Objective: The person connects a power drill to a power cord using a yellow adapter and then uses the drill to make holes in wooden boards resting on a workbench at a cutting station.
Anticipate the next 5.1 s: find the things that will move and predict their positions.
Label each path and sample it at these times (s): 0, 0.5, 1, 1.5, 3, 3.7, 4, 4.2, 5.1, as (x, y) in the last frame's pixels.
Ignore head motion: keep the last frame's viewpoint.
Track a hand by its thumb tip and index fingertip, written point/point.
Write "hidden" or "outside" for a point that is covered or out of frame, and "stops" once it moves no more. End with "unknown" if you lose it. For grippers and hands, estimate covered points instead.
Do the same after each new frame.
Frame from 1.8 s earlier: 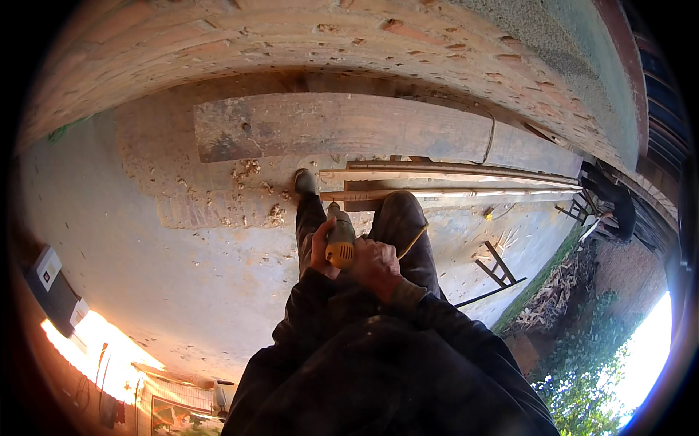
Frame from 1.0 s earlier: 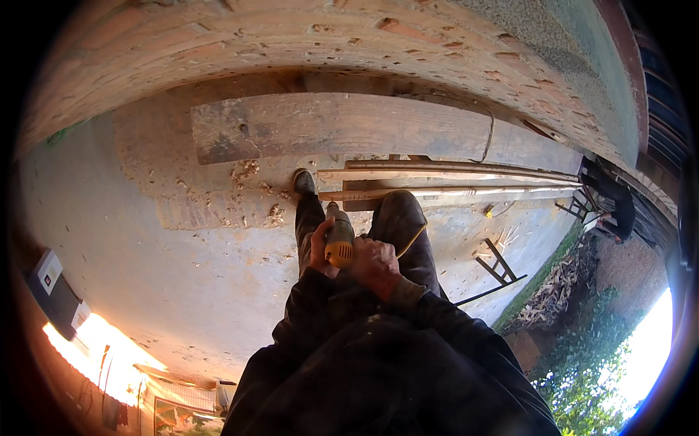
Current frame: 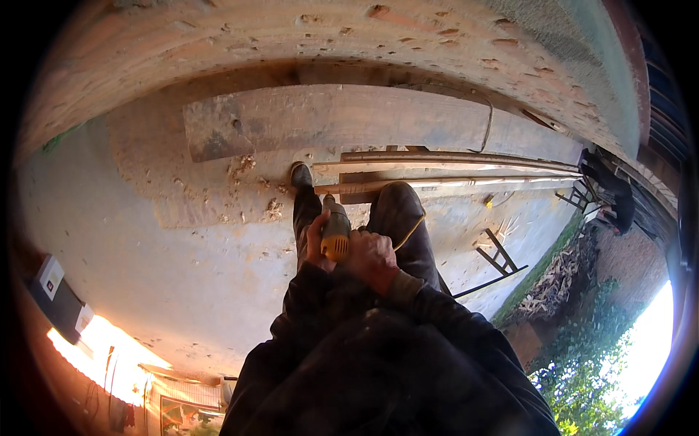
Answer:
yellow and grey power drill: (335, 231) (336, 231) (337, 231) (337, 230) (336, 228) (336, 235) (343, 252) (354, 250) (383, 239)
left hand: (324, 214)/(340, 217) (323, 214)/(340, 217) (323, 212)/(340, 216) (324, 211)/(341, 216) (323, 209)/(340, 213) (320, 222)/(338, 222) (326, 237)/(348, 237) (336, 236)/(360, 236) (319, 162)/(318, 161)
right hand: (336, 259)/(356, 245) (342, 253)/(356, 244) (344, 253)/(356, 243) (344, 251)/(356, 243) (346, 245)/(355, 239) (349, 256)/(359, 247) (363, 269)/(369, 266) (370, 271)/(376, 262) (389, 266)/(396, 251)

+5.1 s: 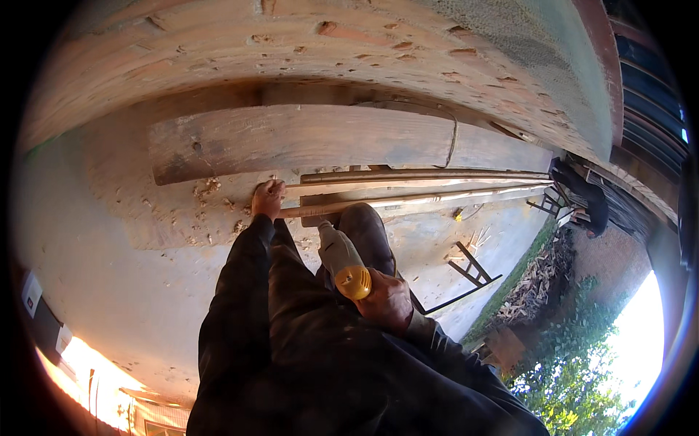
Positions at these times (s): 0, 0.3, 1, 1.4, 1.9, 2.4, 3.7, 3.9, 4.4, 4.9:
yellow and grey power drill: (343, 262) (345, 260) (335, 263) (332, 268) (333, 276) (329, 297) (316, 276) (310, 279) (309, 262) (301, 252)
long pale wooden pole: (417, 182) (424, 188) (420, 189) (420, 191) (426, 188) (413, 188) (416, 191) (416, 191) (410, 188) (394, 192)
left hand: (283, 182)/(282, 181) (283, 189)/(281, 193) (279, 196)/(274, 196) (282, 195)/(276, 201) (282, 193)/(278, 194) (289, 189)/(287, 189) (292, 190)/(291, 187) (292, 188)/(292, 186) (286, 192)/(286, 191) (278, 237)/(306, 231)
right hand: (350, 289)/(357, 274) (353, 288)/(357, 272) (345, 291)/(350, 277) (344, 296)/(351, 282) (342, 302)/(350, 290) (337, 323)/(346, 305) (328, 299)/(335, 286) (323, 302)/(330, 288) (323, 289)/(329, 276) (324, 281)/(320, 263)

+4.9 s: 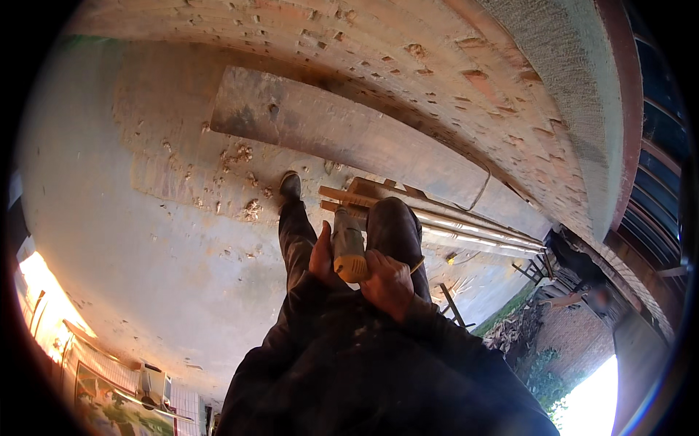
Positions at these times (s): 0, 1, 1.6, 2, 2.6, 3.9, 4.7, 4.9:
yellow and grey power drill: (349, 246) (340, 244) (336, 241) stops
left hand: (325, 226)/(351, 229) (352, 258)/(324, 223) (343, 256)/(326, 222) (334, 231)/(335, 215) (318, 219)/(336, 222) stops
right hand: (363, 280)/(367, 262) (352, 273)/(358, 259) (347, 269)/(356, 259) (348, 265)/(355, 257) stops

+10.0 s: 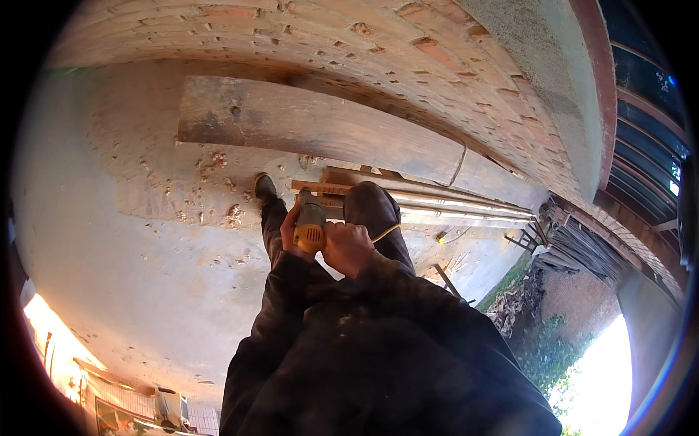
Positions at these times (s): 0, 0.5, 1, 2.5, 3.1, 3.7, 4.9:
yellow and grey power drill: (310, 222) (313, 227) (312, 256) (384, 291) (414, 288) (405, 279) (410, 270)
long pale wooden pole: (415, 211) (415, 211) (415, 211) (415, 211) (415, 211) (415, 211) (401, 214)
left hand: (296, 208)/(309, 203) (292, 213)/(308, 206) (294, 234)/(317, 233) (315, 260)/(316, 267) (344, 240)/(341, 248) (333, 223)/(332, 229) (295, 207)/(296, 208)
right hand: (325, 242)/(330, 237) (329, 252)/(335, 242) (329, 287)/(335, 271) (381, 313)/(389, 305) (414, 304)/(418, 297) (408, 296)/(409, 288) (415, 287)/(417, 282)

